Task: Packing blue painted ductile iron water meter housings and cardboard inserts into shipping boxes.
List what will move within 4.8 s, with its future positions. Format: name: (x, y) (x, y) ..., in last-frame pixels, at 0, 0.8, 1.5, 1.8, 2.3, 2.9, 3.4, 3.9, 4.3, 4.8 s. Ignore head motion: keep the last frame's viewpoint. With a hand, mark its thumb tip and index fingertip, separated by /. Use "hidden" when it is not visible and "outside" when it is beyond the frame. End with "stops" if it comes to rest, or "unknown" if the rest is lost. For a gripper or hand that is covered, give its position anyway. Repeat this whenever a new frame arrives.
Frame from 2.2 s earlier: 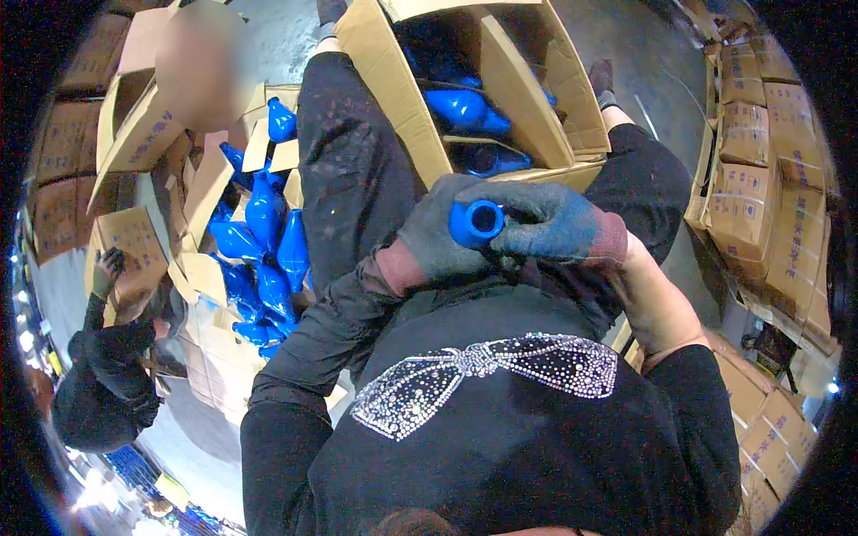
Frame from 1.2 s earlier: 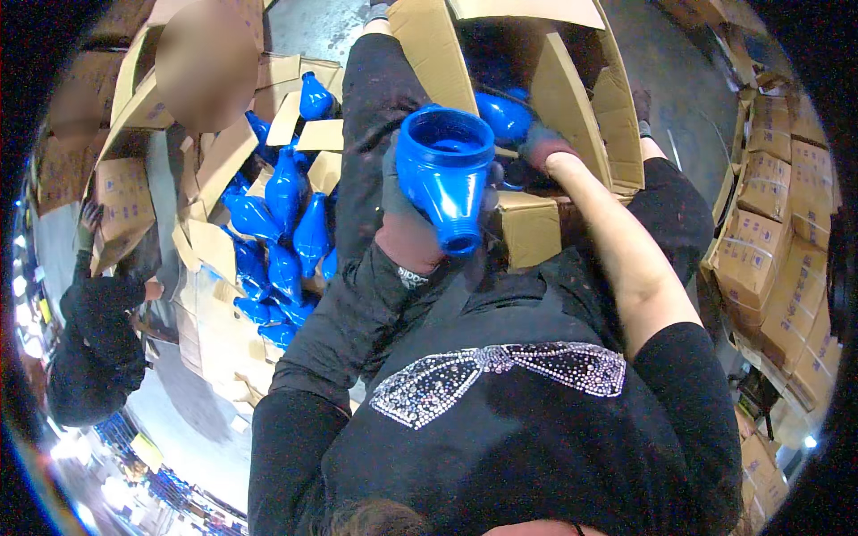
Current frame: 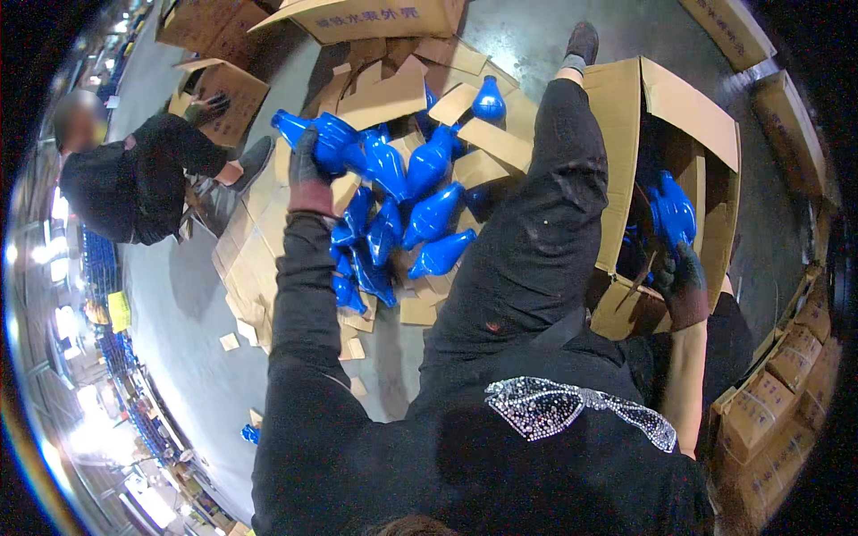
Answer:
blue water meter housing: (322, 139) (390, 112) (409, 109) stops
blue water meter housing: (672, 214) (686, 191) (634, 288) (627, 282) (415, 123) (353, 115) (364, 111) (346, 128) stops
blue water meter housing: hidden hidden hidden hidden hidden hidden hidden (646, 183) (686, 232) (665, 263)
left hand: (317, 126)/(330, 123) (355, 110)/(353, 99) (632, 319)/(650, 276) (631, 311)/(647, 270) (355, 110)/(389, 101) (359, 127)/(354, 123) (361, 135)/(353, 135) (471, 109)/(472, 101) (678, 223)/(680, 188) (661, 291)/(678, 254)
right hand: (681, 243)/(672, 247) (679, 280)/(663, 264) (594, 304)/(588, 271) (589, 298)/(583, 265) (633, 261)/(623, 223) (650, 244)/(642, 230) (638, 189)/(649, 187) (625, 201)/(619, 206) (653, 270)/(651, 240) (628, 275)/(628, 242)

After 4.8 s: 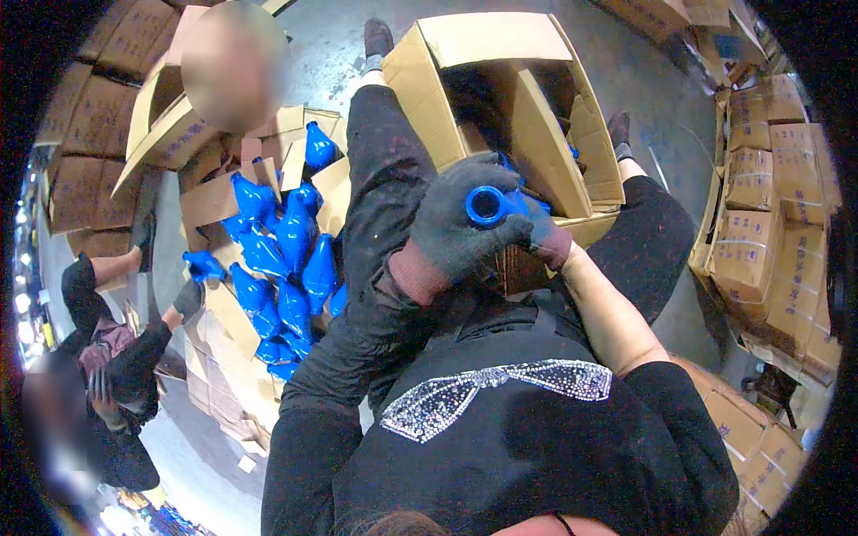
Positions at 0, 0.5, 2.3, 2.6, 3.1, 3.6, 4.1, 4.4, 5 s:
blue water meter housing: (493, 205) (467, 206) (232, 319) (195, 359) (235, 313) stops
blue water meter housing: (518, 200) (518, 200) (518, 200) (518, 200) (510, 196) (498, 198) (507, 186) (486, 209) (484, 211)
left hand: (517, 229)/(512, 183) (477, 197)/(471, 175) (229, 314)/(225, 306) (251, 336)/(241, 330) (252, 227)/(248, 213) (377, 144)/(386, 134) (492, 195)/(504, 168) (447, 184)/(494, 179) (459, 182)/(498, 181)
right hand: (491, 229)/(477, 199) (481, 234)/(473, 205) (435, 179)/(422, 168) (461, 187)/(451, 169) (507, 207)/(510, 204) (506, 185)/(514, 176) (544, 186)/(542, 176) (520, 188)/(511, 177) (498, 189)/(494, 179)

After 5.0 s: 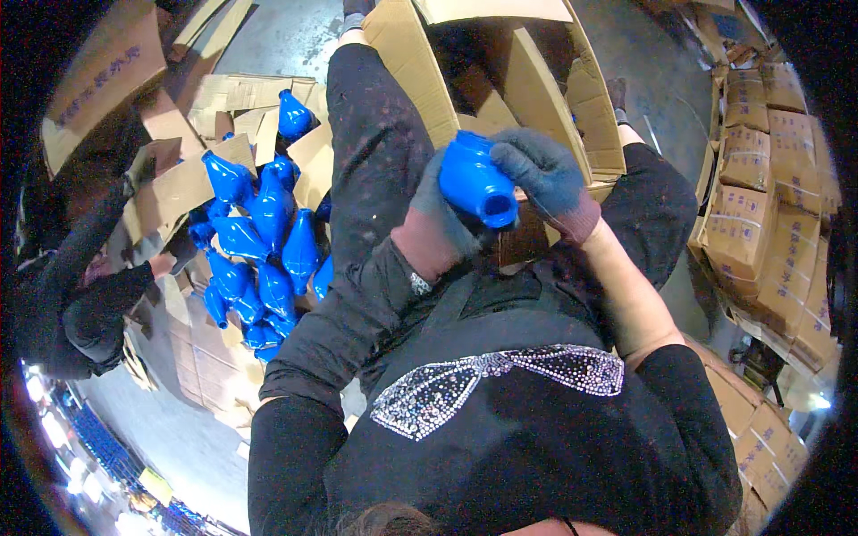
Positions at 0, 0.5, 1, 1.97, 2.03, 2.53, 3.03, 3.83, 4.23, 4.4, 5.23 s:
blue water meter housing: (477, 181) (481, 171) (458, 190) (352, 115) (283, 128) hidden hidden hidden hidden hidden (331, 122)
blue water meter housing: hidden hidden hidden hidden hidden hidden (476, 118) (490, 128) (502, 112) (487, 146) (475, 130)
left hand: (451, 150)/(494, 149) (491, 180)/(499, 163) (414, 147)/(467, 138) (362, 100)/(333, 102) (347, 113)/(315, 109) (340, 114)/(326, 113) (330, 119)/(322, 115) (381, 95)/(372, 77) (503, 164)/(473, 93) (496, 189)/(472, 123) (493, 163)/(471, 117)
right hand: (497, 159)/(491, 147) (502, 143)/(492, 145) (472, 195)/(466, 172) (527, 118)/(524, 113) (513, 107)/(510, 101) (452, 126)/(454, 106) (466, 145)/(463, 130) (494, 130)/(495, 140) (522, 166)/(500, 145) (508, 189)/(491, 167) (506, 180)/(492, 162)

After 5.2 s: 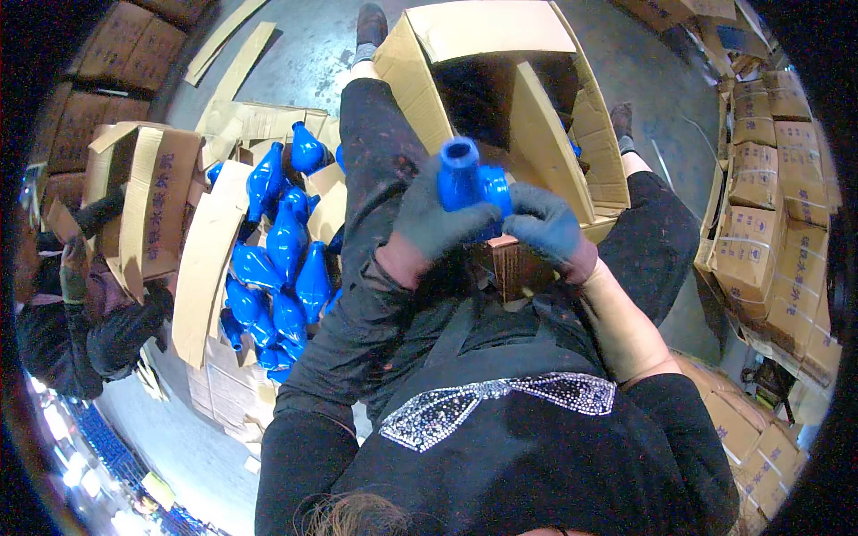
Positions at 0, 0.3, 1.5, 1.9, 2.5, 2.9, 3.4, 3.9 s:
blue water meter housing: (469, 188) (462, 204) (340, 196) (238, 258) (209, 252) (210, 239) (205, 258) (205, 258)
left hand: (492, 209)/(472, 162) (431, 149)/(479, 156) (330, 161)/(388, 142) (216, 253)/(233, 236) (225, 248)/(198, 253) (220, 233)/(201, 231) (478, 103)/(481, 87) (484, 107)/(487, 109)
right hand: (506, 225)/(494, 206) (539, 176)/(503, 156) (489, 135)/(455, 114) (493, 140)/(470, 128) (492, 165)/(480, 151) (525, 127)/(513, 114) (477, 98)/(474, 96) (486, 120)/(485, 118)

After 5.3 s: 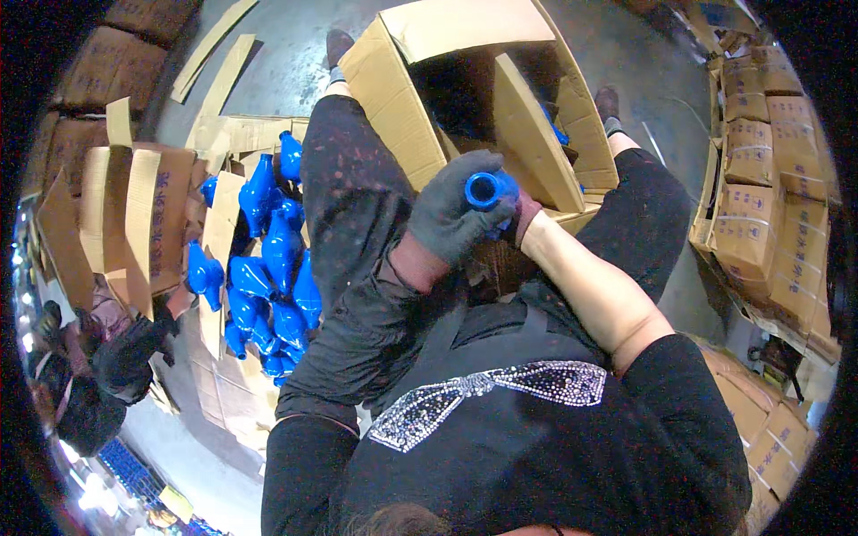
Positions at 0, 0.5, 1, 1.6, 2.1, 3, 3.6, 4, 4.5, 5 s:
blue water meter housing: (491, 196) (450, 173) (220, 209) (229, 228) (237, 229) stops
blue water meter housing: hidden hidden hidden hidden hidden (468, 158) (474, 179) (474, 178) (461, 180) (335, 241)
left hand: (508, 211)/(495, 164) (425, 154)/(424, 127) (211, 223)/(214, 208) (244, 253)/(233, 257) (251, 253)/(247, 246) (477, 169)/(452, 124) (491, 190)/(479, 152) (493, 189)/(482, 154) (481, 172)/(468, 138) (389, 248)/(404, 166)
right hand: (481, 178)/(460, 176) (479, 178)/(455, 172) (487, 162)/(470, 166) (481, 109)/(476, 102) (443, 147)/(453, 149) (501, 189)/(493, 181) (498, 220)/(476, 196) (494, 214)/(476, 195) (499, 213)/(477, 192) (471, 260)/(436, 210)

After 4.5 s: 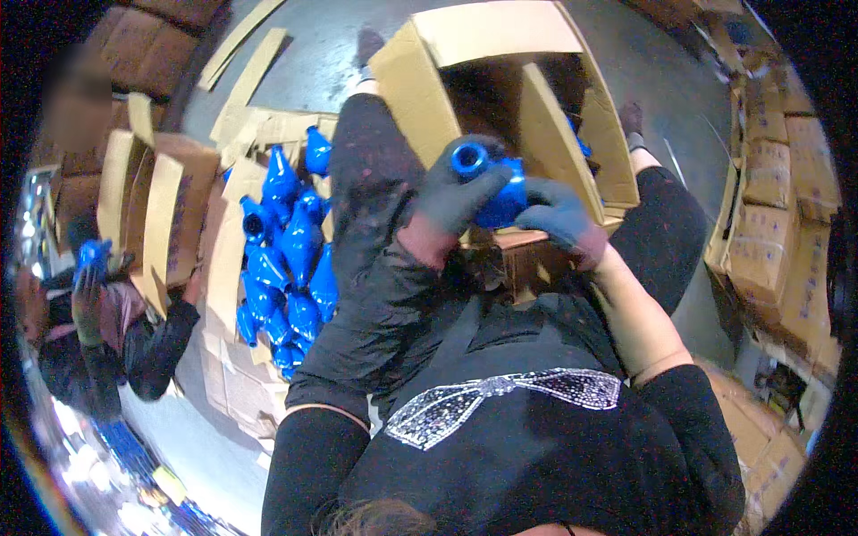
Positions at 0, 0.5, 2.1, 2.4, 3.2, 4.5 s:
blue water meter housing: (491, 185) (343, 247) (266, 205) (168, 267) (226, 206) (226, 206)
left hand: (510, 179)/(498, 145) (418, 243)/(437, 166) (285, 202)/(267, 209) (181, 263)/(172, 249) (287, 176)/(279, 159) (538, 211)/(505, 137)
right hand: (524, 220)/(504, 198) (496, 263)/(465, 212) (515, 170)/(503, 164) (498, 157)/(488, 145) (474, 122)/(478, 119) (573, 210)/(557, 179)

